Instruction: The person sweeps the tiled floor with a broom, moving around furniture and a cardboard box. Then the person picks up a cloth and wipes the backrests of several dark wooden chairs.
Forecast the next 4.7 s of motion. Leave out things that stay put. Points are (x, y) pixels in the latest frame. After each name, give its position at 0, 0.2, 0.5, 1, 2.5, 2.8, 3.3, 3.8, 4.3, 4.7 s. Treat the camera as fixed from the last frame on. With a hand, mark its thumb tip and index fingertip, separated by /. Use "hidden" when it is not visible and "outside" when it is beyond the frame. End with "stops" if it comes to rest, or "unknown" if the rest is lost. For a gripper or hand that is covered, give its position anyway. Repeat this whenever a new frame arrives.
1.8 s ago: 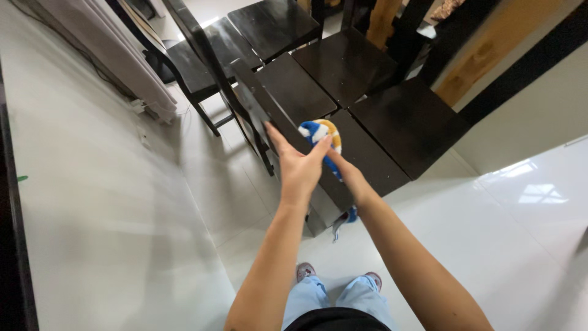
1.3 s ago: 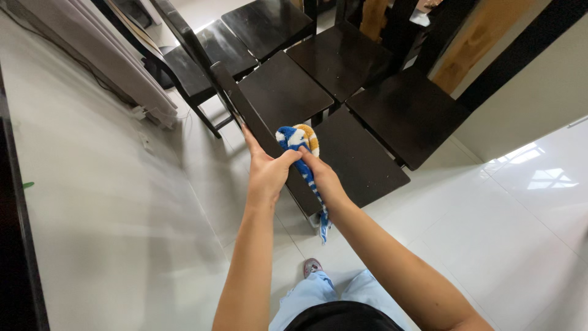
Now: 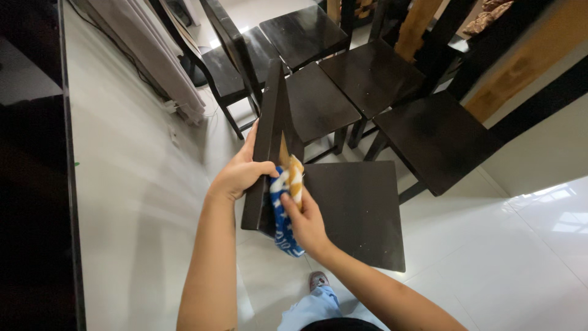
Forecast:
blue, white and yellow patterned cloth: (286, 198) (283, 202) (283, 217) (270, 210) (293, 155) (274, 133) (248, 122) (268, 164) (304, 183) (280, 171)
dark wooden chair with tan back slat: (317, 193) (319, 194) (274, 176) stops
left hand: (273, 174)/(263, 118) (276, 161)/(260, 123) (260, 117)/(252, 105) (237, 117)/(250, 105) (201, 95)/(212, 89) (215, 98)/(225, 91) (215, 96)/(216, 85) (209, 102)/(212, 89) (167, 128)/(187, 115) (149, 169)/(171, 149)
right hand: (285, 197)/(283, 180) (279, 210)/(282, 193) (278, 243)/(275, 212) (264, 226)/(274, 184) (290, 143)/(307, 132) (277, 113)/(286, 103) (250, 128)/(256, 102) (269, 152)/(273, 139) (303, 157)/(306, 134) (280, 148)/(277, 125)

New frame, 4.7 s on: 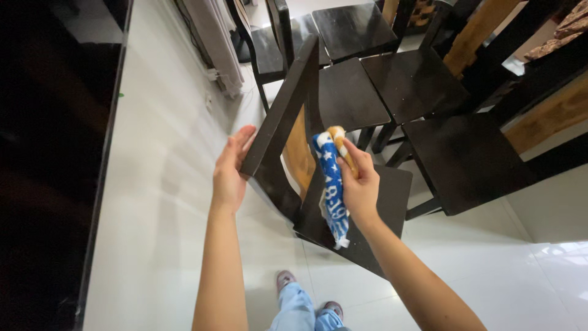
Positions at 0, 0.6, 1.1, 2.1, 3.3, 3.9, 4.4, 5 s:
blue, white and yellow patterned cloth: (332, 179) (244, 162) (271, 186) (300, 160) (299, 207) (303, 212) (309, 210) (276, 159)
left hand: (229, 137)/(249, 126) (235, 159)/(254, 149) (198, 151)/(242, 130) (250, 175)/(279, 162) (282, 185)/(281, 182) (272, 172)/(268, 167) (270, 188)/(259, 180) (247, 185)/(228, 171)
right hand: (339, 160)/(345, 138) (239, 179)/(255, 143) (249, 202)/(285, 181) (284, 168)/(301, 147) (301, 201)/(308, 188) (308, 201)/(315, 190) (316, 192)/(322, 178) (272, 186)/(269, 159)

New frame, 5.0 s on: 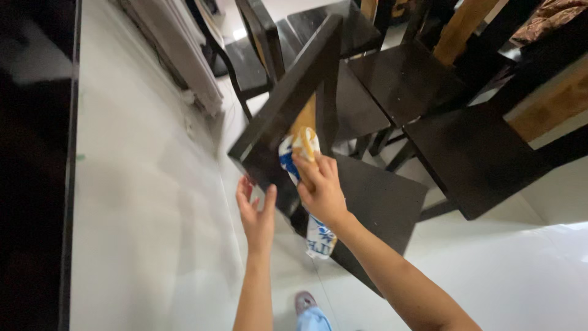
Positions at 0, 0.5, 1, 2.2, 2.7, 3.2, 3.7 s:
blue, white and yellow patterned cloth: (301, 156) (297, 167) (315, 180) (334, 184) (335, 164) (318, 148) (317, 109)
left hand: (272, 190)/(246, 180) (274, 184)/(258, 181) (273, 178)/(257, 178) (295, 200)/(267, 198) (326, 195)/(306, 180) (306, 179)/(301, 168) (312, 180)/(311, 172)
right hand: (302, 185)/(295, 158) (293, 182)/(286, 166) (324, 182)/(318, 175) (344, 158)/(354, 144) (346, 143)/(359, 129) (320, 136)/(335, 112) (309, 115)/(318, 94)

